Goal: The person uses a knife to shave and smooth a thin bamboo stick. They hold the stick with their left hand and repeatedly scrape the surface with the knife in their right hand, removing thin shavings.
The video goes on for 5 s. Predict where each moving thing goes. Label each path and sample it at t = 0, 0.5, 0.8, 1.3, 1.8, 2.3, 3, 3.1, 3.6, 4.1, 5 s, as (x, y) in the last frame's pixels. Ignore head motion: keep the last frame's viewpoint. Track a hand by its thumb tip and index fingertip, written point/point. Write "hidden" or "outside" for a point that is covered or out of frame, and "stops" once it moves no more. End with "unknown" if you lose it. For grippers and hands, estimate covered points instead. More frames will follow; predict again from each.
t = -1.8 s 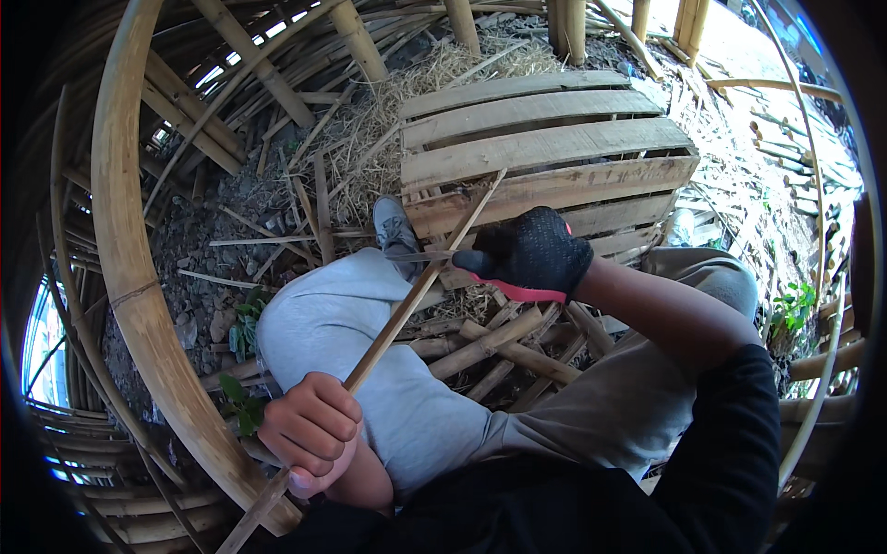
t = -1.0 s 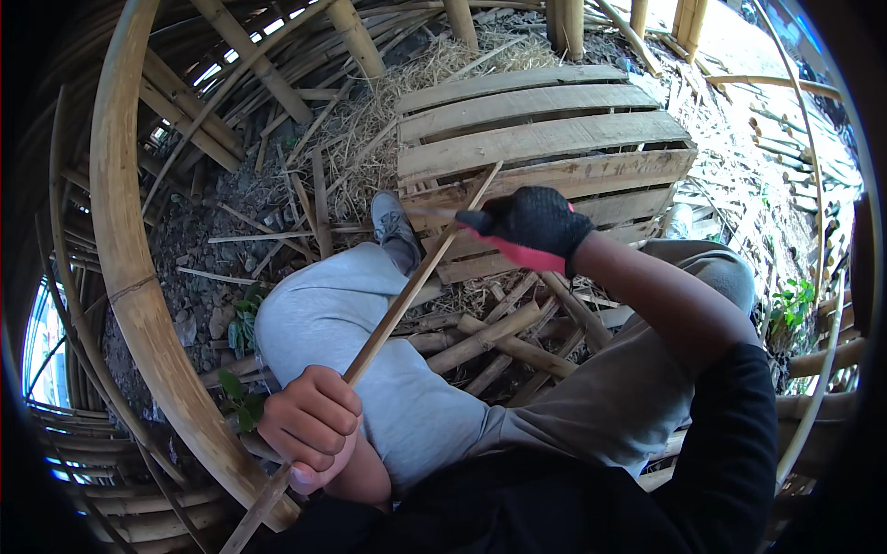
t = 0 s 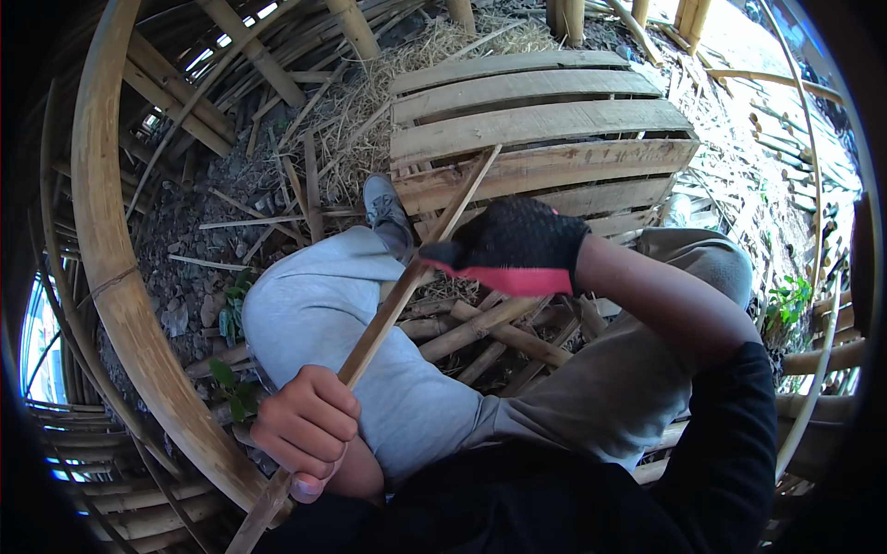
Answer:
thin bamboo stick: (369, 342) (370, 344) (375, 345) (368, 344) (378, 344) (360, 334) (354, 331) (355, 331) (352, 331) (348, 332) (344, 328)
small knife: (423, 259) (468, 173) (415, 296) (482, 160) (458, 176) (464, 166) (461, 168) (466, 158) (458, 170) (452, 171) (445, 164)
left hand: (317, 479)/(320, 455) (317, 485)/(322, 455) (333, 484)/(325, 456) (317, 483)/(323, 455) (321, 490)/(327, 463) (265, 461)/(307, 451) (252, 456)/(297, 450) (253, 454)/(298, 448) (249, 451)/(296, 446) (245, 447)/(291, 445) (241, 435)/(286, 439)
right hand: (459, 250)/(441, 235) (476, 199)/(465, 191) (470, 306)/(443, 288) (491, 178)/(503, 205) (461, 178)/(489, 222) (458, 183)/(485, 224) (475, 165)/(503, 214) (477, 160)/(508, 208) (472, 172)/(489, 211) (462, 163)/(487, 209) (444, 184)/(458, 224)

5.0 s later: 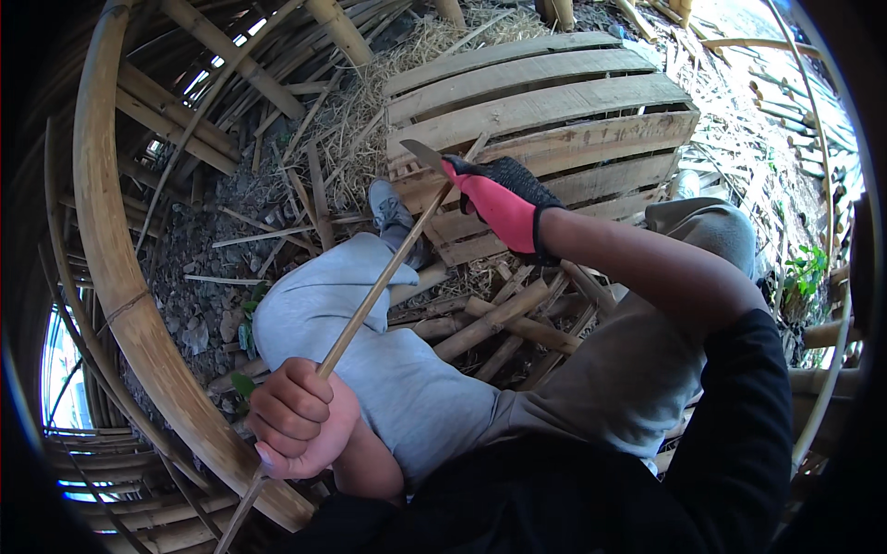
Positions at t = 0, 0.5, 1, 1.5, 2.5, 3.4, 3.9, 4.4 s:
thin bamboo stick: (348, 334) (350, 337) (354, 338) (360, 340) (368, 339) (387, 308) (404, 280) (391, 282)
small knife: (438, 162) (423, 176) (389, 218) (369, 271) (394, 248) (479, 125) (523, 100) (509, 116)
left hand: (254, 443)/(300, 445) (258, 450)/(308, 449) (265, 457)/(313, 452) (268, 463)/(318, 456) (275, 470)/(322, 458) (312, 391)/(348, 397) (335, 338)/(354, 358) (327, 333)/(348, 353)
right hand: (438, 183)/(458, 220) (423, 195)/(446, 237) (409, 248)/(431, 275) (405, 262)/(419, 286) (422, 294)/(415, 303) (489, 136)/(498, 151) (522, 95)/(543, 130) (516, 103)/(539, 146)

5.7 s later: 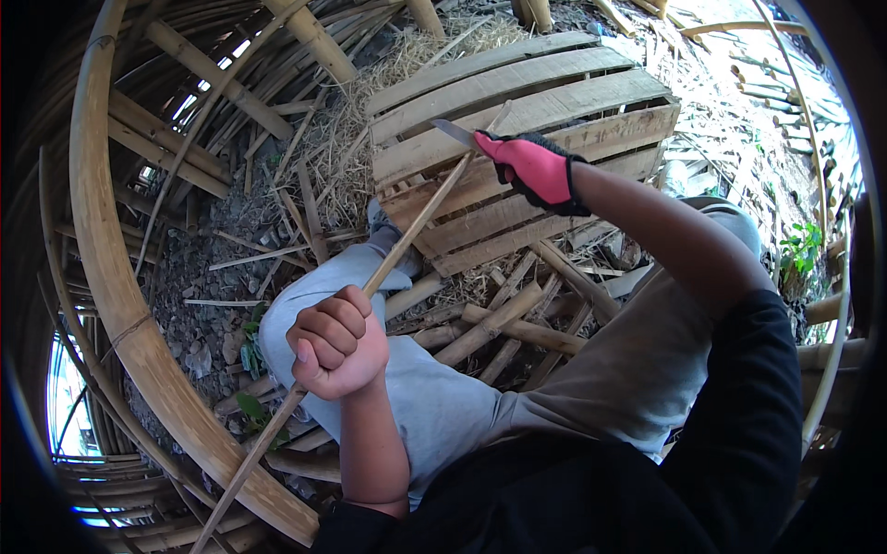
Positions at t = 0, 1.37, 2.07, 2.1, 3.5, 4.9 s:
thin bamboo stick: (370, 289) (381, 283) (375, 284) (375, 285) (376, 311) (369, 298)
small knife: (471, 140) (462, 129) (436, 173) (440, 171) (442, 164) (526, 113)
left hand: (308, 340)/(331, 359) (322, 327)/(350, 349) (315, 326)/(342, 347) (317, 326)/(343, 347) (372, 369)/(351, 312) (267, 395)/(322, 371)
right hand: (474, 124)/(502, 165) (461, 128)/(490, 171) (445, 184)/(466, 221) (450, 186)/(468, 218) (470, 169)/(462, 147) (525, 125)/(539, 153)

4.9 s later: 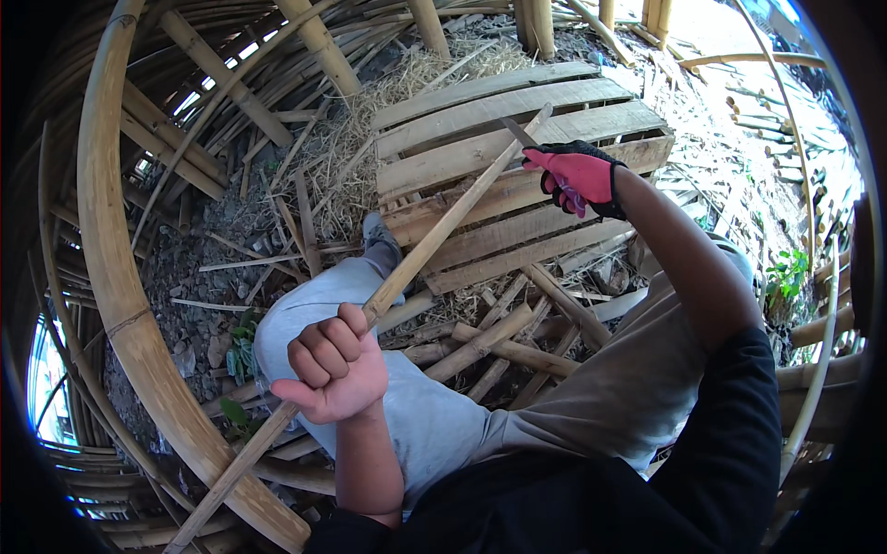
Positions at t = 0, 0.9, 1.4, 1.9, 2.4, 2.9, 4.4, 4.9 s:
thin bamboo stick: (374, 310) (382, 306) (383, 304) (382, 306) (384, 304) (388, 305) (419, 279) (404, 281)
small knife: (528, 141) (520, 157) (496, 159) (475, 180) (460, 192) (453, 206) (502, 89) (531, 92)
left hand: (270, 401)/(322, 380) (302, 374)/(332, 383) (314, 370)/(335, 382) (314, 369)/(335, 382) (315, 371)/(336, 385) (322, 364)/(337, 381) (345, 405)/(336, 365) (299, 358)/(336, 379)
right hand: (527, 152)/(537, 180) (529, 162)/(542, 193) (520, 146)/(535, 181) (496, 179)/(514, 216) (481, 182)/(503, 226) (473, 198)/(494, 243) (511, 104)/(508, 104) (538, 113)/(539, 119)

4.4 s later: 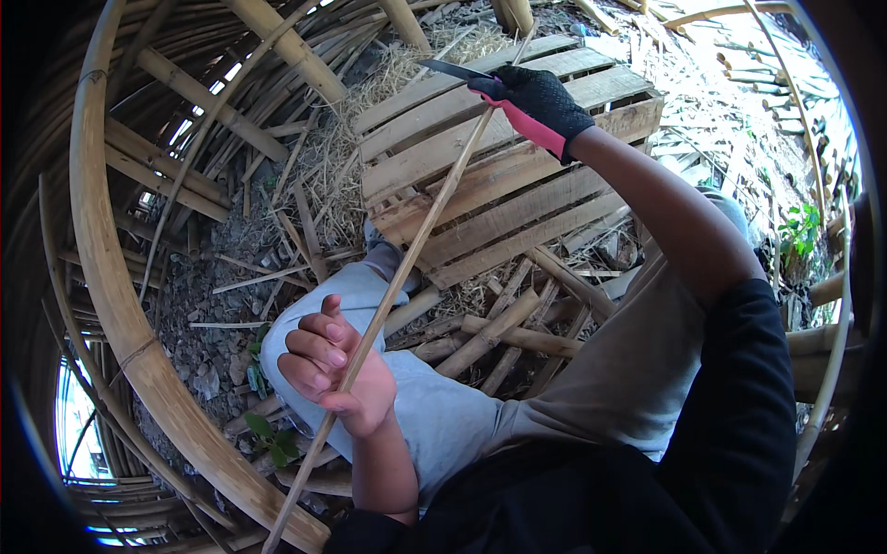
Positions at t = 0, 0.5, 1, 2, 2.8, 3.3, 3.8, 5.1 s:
thin bamboo stick: (399, 281) (390, 284) (383, 283) (373, 294) (371, 292) (373, 294) (378, 285) (366, 297)
small knife: (468, 76) (502, 74) (488, 120) (462, 139) (457, 141) (462, 145) (460, 145) (470, 210)
left hand: (332, 412)/(324, 374) (291, 371)/(333, 387) (299, 366)/(333, 385) (291, 383)/(324, 396) stops
right hand: (479, 90)/(478, 90) (511, 94)/(515, 100) (511, 131)/(523, 151) (475, 138)/(498, 170) (469, 133)/(495, 165) (472, 139)/(496, 179) (476, 156)/(482, 178) (500, 206)/(500, 209)

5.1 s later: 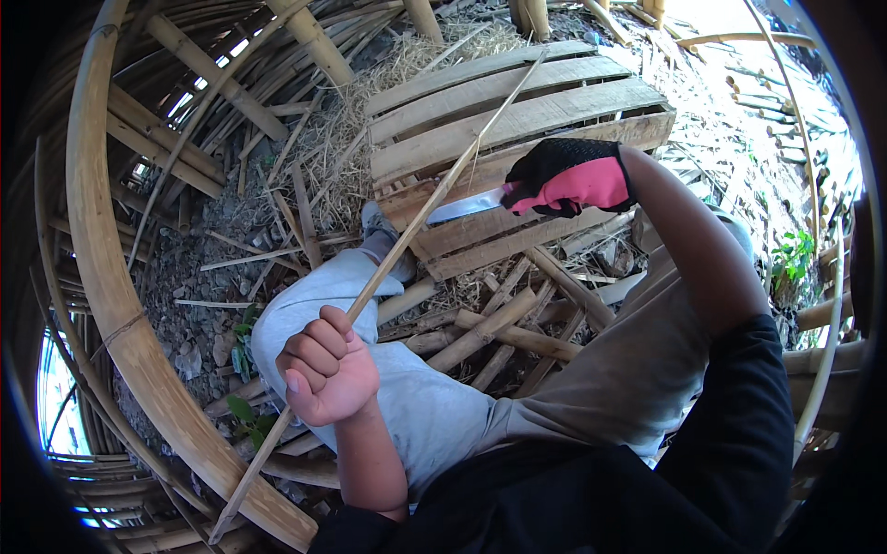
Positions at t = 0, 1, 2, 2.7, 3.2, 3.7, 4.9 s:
thin bamboo stick: (377, 280) (390, 266) stops
small knife: (488, 201) (480, 107) (476, 135) (468, 136) (469, 137) (496, 106) (466, 143)
right hand: (519, 199)/(517, 203) (480, 139)/(497, 149) (487, 131)/(506, 169) (484, 124)/(505, 164) (489, 130)/(506, 177) (483, 119)/(503, 165) (480, 142)/(499, 172)

